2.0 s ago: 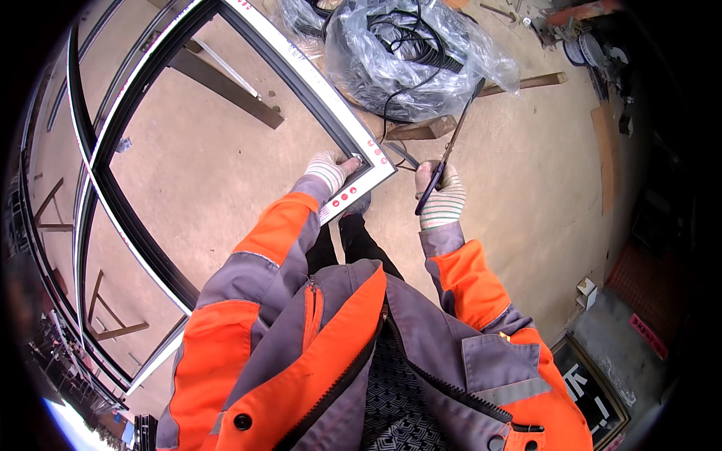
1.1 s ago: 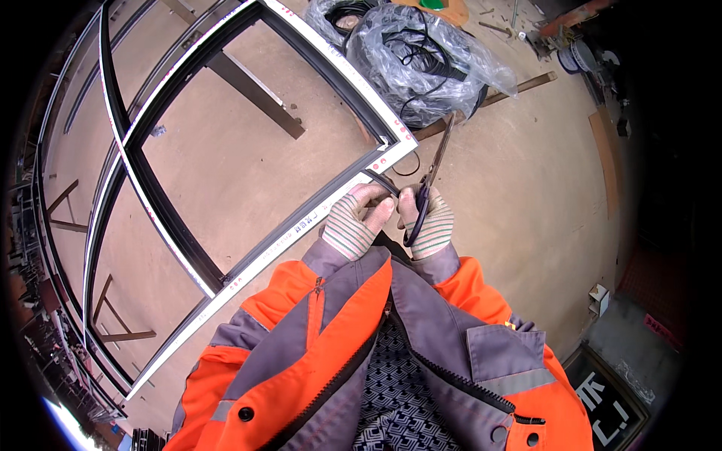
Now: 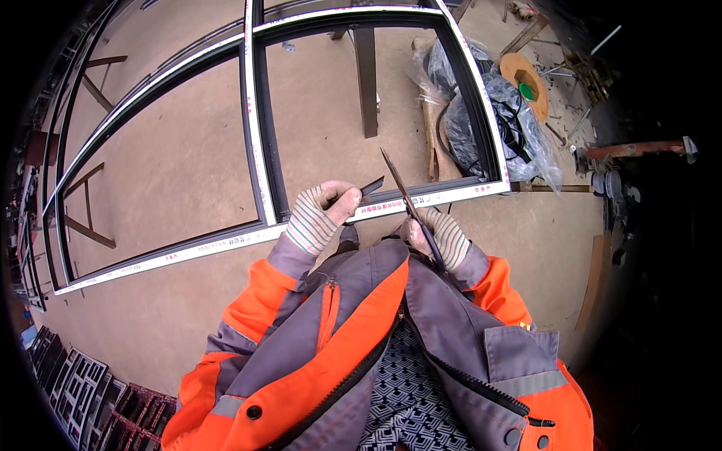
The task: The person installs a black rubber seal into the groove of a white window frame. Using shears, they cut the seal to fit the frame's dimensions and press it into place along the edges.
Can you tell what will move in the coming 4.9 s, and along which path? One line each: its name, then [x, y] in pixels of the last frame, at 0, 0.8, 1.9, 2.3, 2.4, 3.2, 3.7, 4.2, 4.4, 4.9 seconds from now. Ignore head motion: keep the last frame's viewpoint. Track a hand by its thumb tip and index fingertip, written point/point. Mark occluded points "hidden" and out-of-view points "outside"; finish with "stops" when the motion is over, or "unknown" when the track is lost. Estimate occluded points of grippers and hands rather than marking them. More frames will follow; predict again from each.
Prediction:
shears with dark purple handles: [411, 207] [418, 230] [417, 231] [415, 230] [415, 230] [442, 208] [463, 186] [476, 193] [467, 201] [446, 224]
black rubber seal strip: [367, 189] [376, 195] [374, 198] [374, 198] [374, 198] [389, 200] [446, 173] [461, 180] [455, 184] [436, 200]
left hand: [355, 194]/[358, 197] [365, 193]/[362, 201] [369, 193]/[367, 199] [367, 193]/[365, 201] [367, 192]/[365, 200] [383, 194]/[380, 204] [449, 174]/[447, 176] [474, 156]/[472, 159] [472, 156]/[470, 159] [460, 179]/[456, 177]
right hand: [404, 228]/[405, 233] [417, 251]/[417, 254] [419, 250]/[424, 259] [417, 249]/[424, 259] [418, 250]/[424, 260] [431, 228]/[432, 238] [448, 199]/[440, 200] [463, 197]/[454, 198] [454, 204]/[446, 209] [433, 219]/[428, 224]

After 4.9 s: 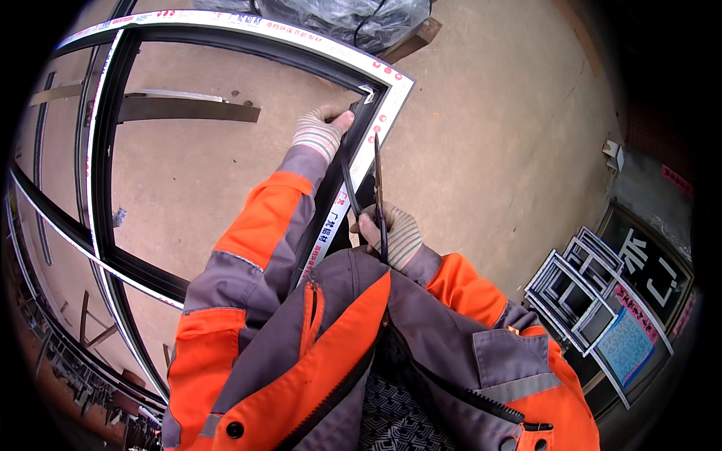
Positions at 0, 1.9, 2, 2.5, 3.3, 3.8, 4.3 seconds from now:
shears with dark purple handles: [380, 203] [362, 183] [363, 181] [368, 182] [367, 180] [370, 177] [366, 192]
black rubber seal strip: [347, 180] [337, 180] [337, 180] [340, 177] [340, 180] [341, 181] [335, 195]
left hand: [349, 114]/[345, 112] [363, 104]/[348, 112] [361, 103]/[347, 113] [358, 110]/[348, 117] [353, 119]/[346, 125] [349, 132]/[343, 135] [348, 133]/[339, 136]
right hand: [361, 220]/[363, 224] [342, 206]/[343, 212] [343, 203]/[343, 208] [346, 200]/[346, 205] [347, 197]/[345, 202] [345, 195]/[346, 199] [344, 214]/[344, 216]

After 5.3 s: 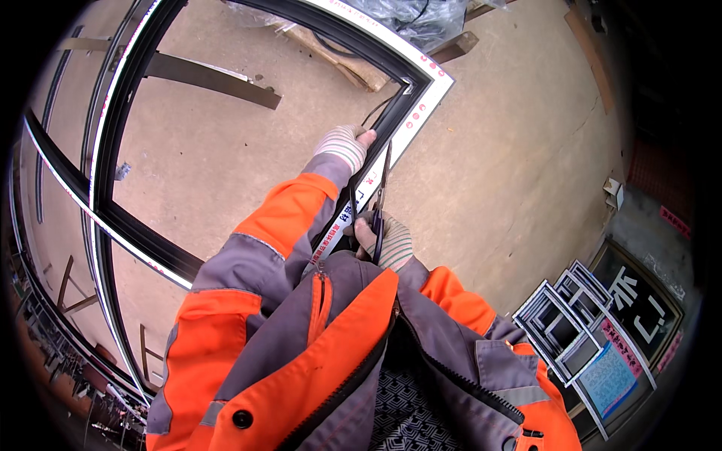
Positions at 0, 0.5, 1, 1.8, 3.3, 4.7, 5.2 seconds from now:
shears with dark purple handles: [381, 201] [377, 217] [375, 256] [360, 289] [346, 279] [337, 267] [334, 302]
black rubber seal strip: [353, 194] [346, 203] [340, 223] [335, 244] [325, 250] [317, 259] [315, 273]
left hand: [371, 134]/[362, 137] [359, 136]/[348, 136] [351, 146]/[339, 144] [367, 137]/[354, 134] [345, 177]/[341, 172] [327, 211]/[324, 204] [328, 208]/[323, 201]
right hand: [360, 220]/[358, 222] [357, 239]/[355, 239] [357, 277]/[356, 277] [338, 300]/[337, 300] [325, 291]/[324, 292] [316, 280]/[316, 283] [318, 315]/[320, 316]

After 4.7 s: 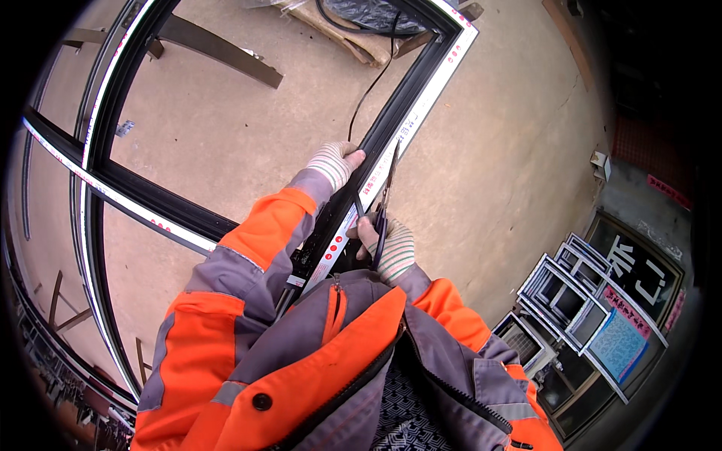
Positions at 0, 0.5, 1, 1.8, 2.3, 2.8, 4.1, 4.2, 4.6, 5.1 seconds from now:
shears with dark purple handles: [385, 203] [382, 247] [379, 243] [374, 238] [374, 232] [371, 233] [365, 233] [354, 239] [325, 259] [377, 280]
black rubber seal strip: [358, 203] [357, 218] [355, 228] [351, 223] [349, 227] [343, 236] [310, 189] [312, 187] [338, 169] [342, 198]
left hand: [364, 152]/[356, 151] [363, 151]/[354, 149] [357, 163]/[346, 159] [347, 180]/[340, 176] [340, 190]/[334, 185] [339, 188]/[333, 187] [371, 213]/[381, 201] [355, 220]/[365, 205] [321, 242]/[338, 227] [363, 274]/[375, 258]
right hand: [363, 219]/[360, 227] [365, 264]/[364, 268] [361, 261]/[361, 265] [357, 254]/[356, 259] [355, 249]/[355, 253] [353, 246]/[352, 250] [400, 247]/[402, 221] [397, 249]/[394, 224] [369, 166]/[366, 147] [338, 191]/[336, 179]

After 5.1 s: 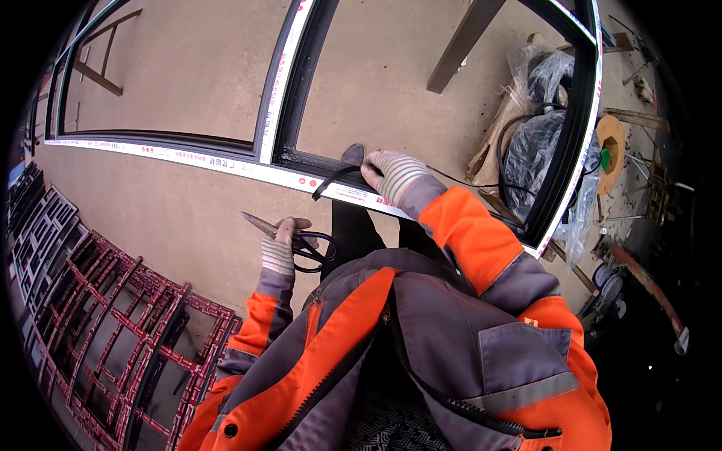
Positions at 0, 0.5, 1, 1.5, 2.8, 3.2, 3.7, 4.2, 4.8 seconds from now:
shears with dark purple handles: [287, 237] [352, 262] [368, 272] [368, 267] hidden [318, 234] [281, 238] [267, 224] [254, 209]
black rubber seal strip: [338, 175] [369, 210] [402, 243] [410, 239] [375, 267] [371, 249] [300, 237] [292, 219] [294, 187]
left hand: [289, 221]/[307, 227] [355, 252]/[367, 254] [379, 265]/[383, 269] [376, 260]/[382, 263] [348, 221]/[341, 207] [329, 223]/[329, 216] [285, 219]/[287, 211] [263, 200]/[271, 206] [262, 181]/[262, 187]
right hand: [367, 171]/[375, 166] [388, 177]/[386, 172] [342, 165]/[342, 165] [304, 135]/[316, 148] [366, 180]/[364, 176] [366, 177]/[364, 170] [365, 175]/[368, 174] [365, 176]/[370, 176] [357, 171]/[365, 174]

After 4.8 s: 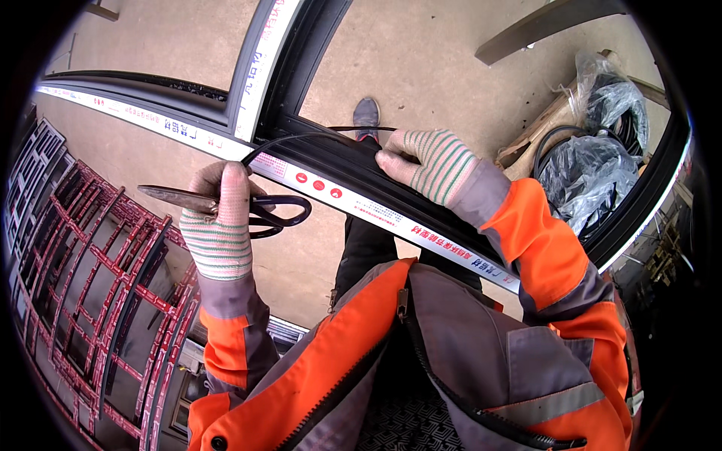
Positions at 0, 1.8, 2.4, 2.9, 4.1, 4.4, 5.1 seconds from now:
shears with dark purple handles: [223, 207] [236, 180] [236, 209] [254, 212] [407, 129] [423, 124] [401, 119]
black rubber seal strip: [293, 138] [316, 129] [304, 139] [310, 132] [309, 125] [305, 131] [289, 130]
left hand: [237, 166]/[240, 168] [261, 155]/[258, 156] [252, 176]/[260, 185] [254, 174]/[275, 177] [254, 165]/[265, 154] [263, 170]/[270, 185] [253, 148]/[254, 136]
right hand: [387, 159]/[396, 163] [344, 136]/[359, 139] [334, 133]/[346, 132] [327, 152]/[337, 135] [395, 173]/[414, 175] [420, 158]/[430, 152] [432, 136]/[445, 113]

